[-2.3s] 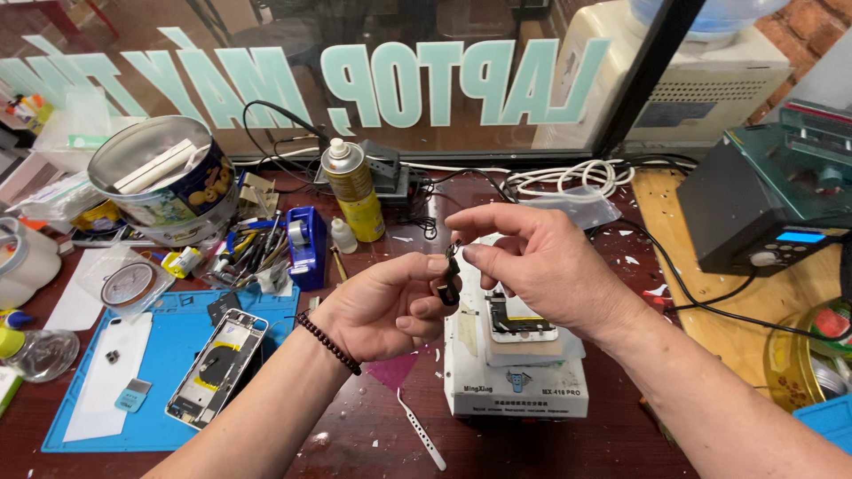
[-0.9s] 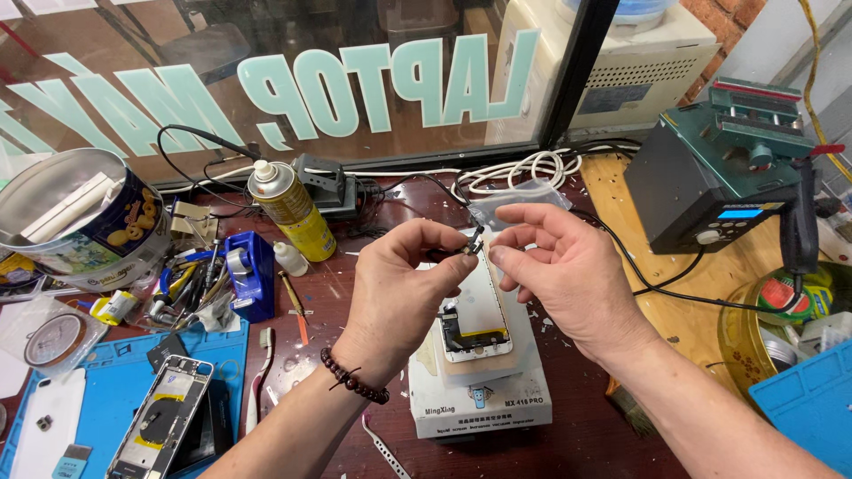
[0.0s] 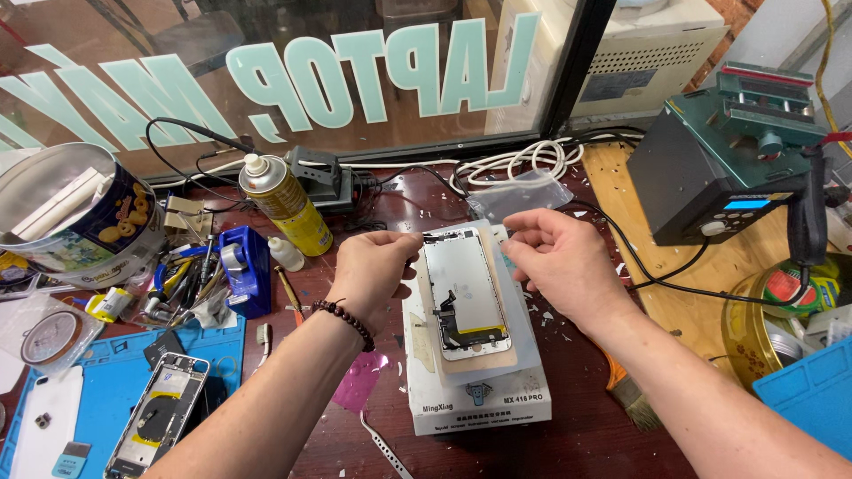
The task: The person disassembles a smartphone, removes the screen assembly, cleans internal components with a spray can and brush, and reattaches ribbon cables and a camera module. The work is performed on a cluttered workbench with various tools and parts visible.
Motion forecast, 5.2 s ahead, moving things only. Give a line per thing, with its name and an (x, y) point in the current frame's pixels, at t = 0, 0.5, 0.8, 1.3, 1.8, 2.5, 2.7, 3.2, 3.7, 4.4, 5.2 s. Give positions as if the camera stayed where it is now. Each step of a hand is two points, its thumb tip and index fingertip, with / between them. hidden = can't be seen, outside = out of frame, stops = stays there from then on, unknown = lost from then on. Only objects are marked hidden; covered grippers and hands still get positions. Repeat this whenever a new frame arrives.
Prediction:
black ribbon flex cable: (431, 239) (434, 252) (439, 245) (437, 244) (438, 240) (441, 238) (440, 239) (447, 236) (453, 232) (442, 241) (442, 241)
curved metal tweezers: (386, 450) (386, 450) (386, 450) (386, 450) (386, 450) (386, 450) (386, 450) (386, 450) (386, 450) (386, 450) (362, 337)
left hand: (420, 237)/(421, 246) (430, 245)/(432, 253) (425, 240)/(420, 248) (415, 229)/(413, 224) (436, 229)/(431, 226) (444, 230)/(434, 227) (441, 230)/(433, 229) (445, 236)/(435, 233) (447, 236)/(438, 232) (359, 292)/(349, 302) (336, 297)/(330, 304)
right hand: (503, 245)/(502, 226) (457, 252)/(457, 239) (466, 247)/(465, 237) (461, 239)/(461, 230) (460, 236)/(459, 226) (460, 237)/(461, 228) (460, 237)/(461, 228) (463, 236)/(462, 227) (463, 236)/(462, 227) (464, 239)/(463, 222) (471, 222)/(467, 211)

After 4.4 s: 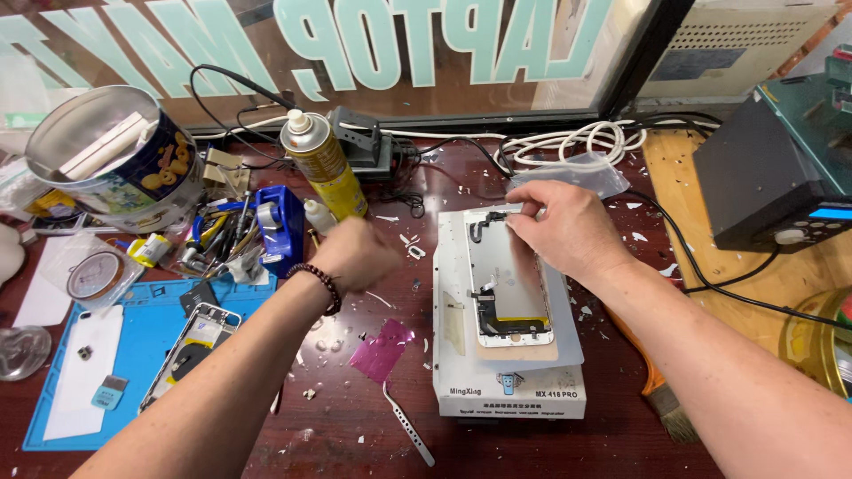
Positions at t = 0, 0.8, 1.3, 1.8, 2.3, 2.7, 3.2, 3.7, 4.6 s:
curved metal tweezers: (409, 426) (395, 314) (530, 221) (543, 240) (525, 229) (522, 230) (524, 230) (533, 228) (525, 223)
left hand: (393, 265)/(382, 275) (370, 268)/(363, 275) (499, 205)/(481, 224) (483, 211)/(484, 203) (488, 215)/(487, 210) (489, 213)/(487, 210) (486, 214)/(485, 210) (485, 208)/(482, 205) (482, 209)/(484, 206)
right hand: (512, 221)/(512, 202) (524, 204)/(520, 192) (541, 236)/(533, 236) (540, 245)/(533, 228) (531, 237)/(521, 224) (532, 238)/(522, 225) (534, 236)/(524, 224) (535, 235)/(526, 222) (528, 229)/(518, 219)

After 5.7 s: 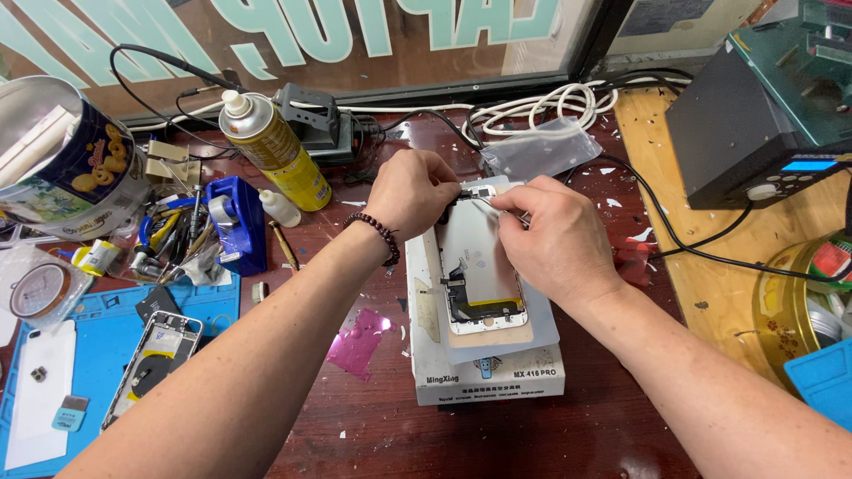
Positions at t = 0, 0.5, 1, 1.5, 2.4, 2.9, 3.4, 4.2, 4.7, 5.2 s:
curved metal tweezers: (498, 205) (492, 200) (501, 208) (533, 186) (526, 204) (537, 203) (596, 201) (310, 295) (329, 306) (329, 306)
pink and white toothbrush: (260, 293) (260, 293) (260, 293) (260, 293) (260, 293) (260, 293) (260, 293) (260, 293) (200, 352) (164, 220)
small black and silver phone module: hidden hidden hidden hidden hidden hidden hidden hidden (61, 237) (115, 191)
left hand: (453, 190)/(450, 188) (455, 189)/(450, 187) (448, 184)/(453, 184) (450, 195)/(450, 189) (453, 178)/(455, 174) (482, 226)/(484, 217) (541, 213)/(562, 206) (119, 230)/(140, 205) (34, 242)/(69, 224) (91, 193)/(125, 177)
right hand: (506, 214)/(495, 203) (497, 206)/(486, 193) (500, 214)/(493, 202) (547, 196)/(542, 182) (511, 225)/(516, 205) (518, 230)/(528, 220) (559, 234)/(560, 225) (311, 301)/(310, 293) (249, 317)/(279, 313) (220, 159)/(237, 165)

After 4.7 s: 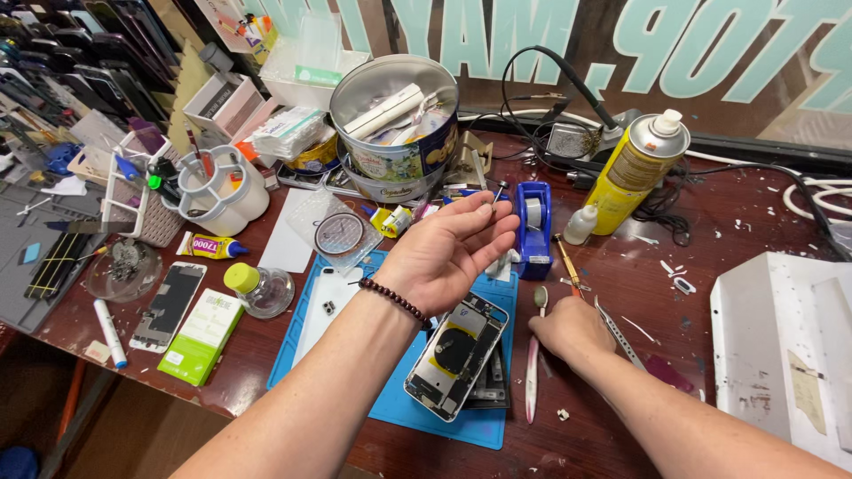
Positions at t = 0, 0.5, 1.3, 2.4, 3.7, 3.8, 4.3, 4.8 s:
pink and white toothbrush: (535, 349) (751, 231) (750, 140) (820, 232) (843, 191) (817, 206) outside (834, 225)
small black and silver phone module: (491, 206) (575, 179) (622, 189) (616, 224) (626, 238) (629, 233) (645, 243) (660, 256)
left hand: (482, 206)/(489, 196) (566, 177)/(577, 168) (603, 185)/(617, 180) (599, 223)/(608, 215) (610, 236)/(625, 226) (615, 233)/(631, 219) (624, 243)/(631, 231) (641, 247)/(648, 252)
right hand: (529, 321)/(551, 326) (691, 175)/(684, 183) (694, 148)/(673, 113) (697, 240)/(670, 175) (729, 215)/(704, 157) (720, 224)/(686, 176) (675, 246)/(672, 235) (677, 249)/(670, 254)

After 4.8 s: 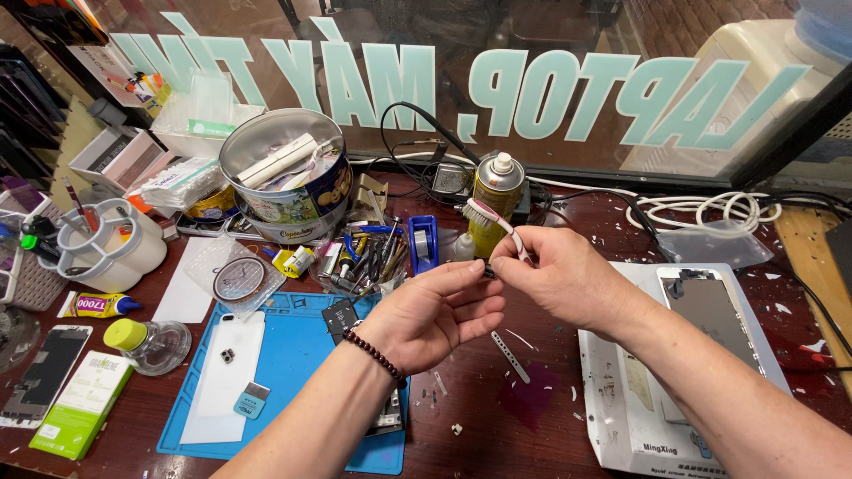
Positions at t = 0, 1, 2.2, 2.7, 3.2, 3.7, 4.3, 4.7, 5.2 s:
pink and white toothbrush: (514, 237) (508, 170) (475, 238) (463, 251) (511, 174) (514, 173) (464, 233) (503, 211) (508, 204)
small black and silver phone module: (489, 271) (453, 245) hidden hidden (437, 231) (440, 230) (442, 233) (444, 234) (452, 231)
left hand: (472, 266)/(483, 270) (437, 243)/(460, 232) (431, 235)/(446, 229) (432, 237)/(446, 233) (422, 235)/(435, 228) (426, 232)/(441, 225) (424, 229)/(443, 227) (429, 236)/(446, 229) (436, 229)/(455, 224)
right hand: (497, 265)/(498, 269) (514, 175)/(504, 162) (497, 261)/(466, 212) (480, 267)/(448, 215) (516, 183)/(511, 155) (536, 191)/(507, 153) (479, 252)/(455, 200) (502, 240)/(472, 185) (512, 244)/(486, 190)

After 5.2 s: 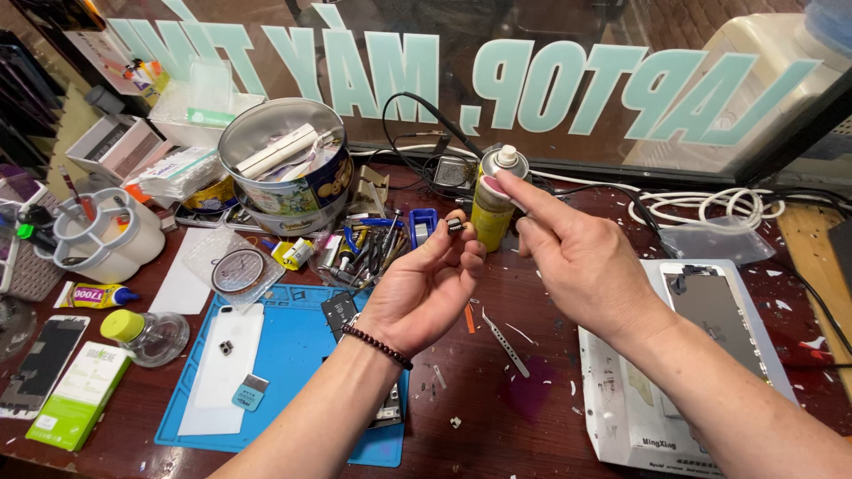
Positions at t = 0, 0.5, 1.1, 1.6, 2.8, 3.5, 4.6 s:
pink and white toothbrush: (511, 198) (511, 209) (519, 205) (561, 201) (510, 164) (461, 219) (474, 229)
small black and silver phone module: (454, 225) (461, 225) (460, 229) (454, 233) (436, 216) hidden hidden
left hand: (438, 222)/(457, 218) (447, 223)/(464, 217) (445, 229)/(463, 222) (438, 231)/(458, 222) (419, 214)/(439, 208) (426, 217)/(441, 210) (438, 221)/(456, 217)
right hand: (515, 239)/(489, 183) (522, 244)/(497, 189) (524, 238)/(502, 182) (557, 217)/(549, 166) (517, 167)/(504, 149) (482, 241)/(449, 188) (505, 248)/(468, 194)

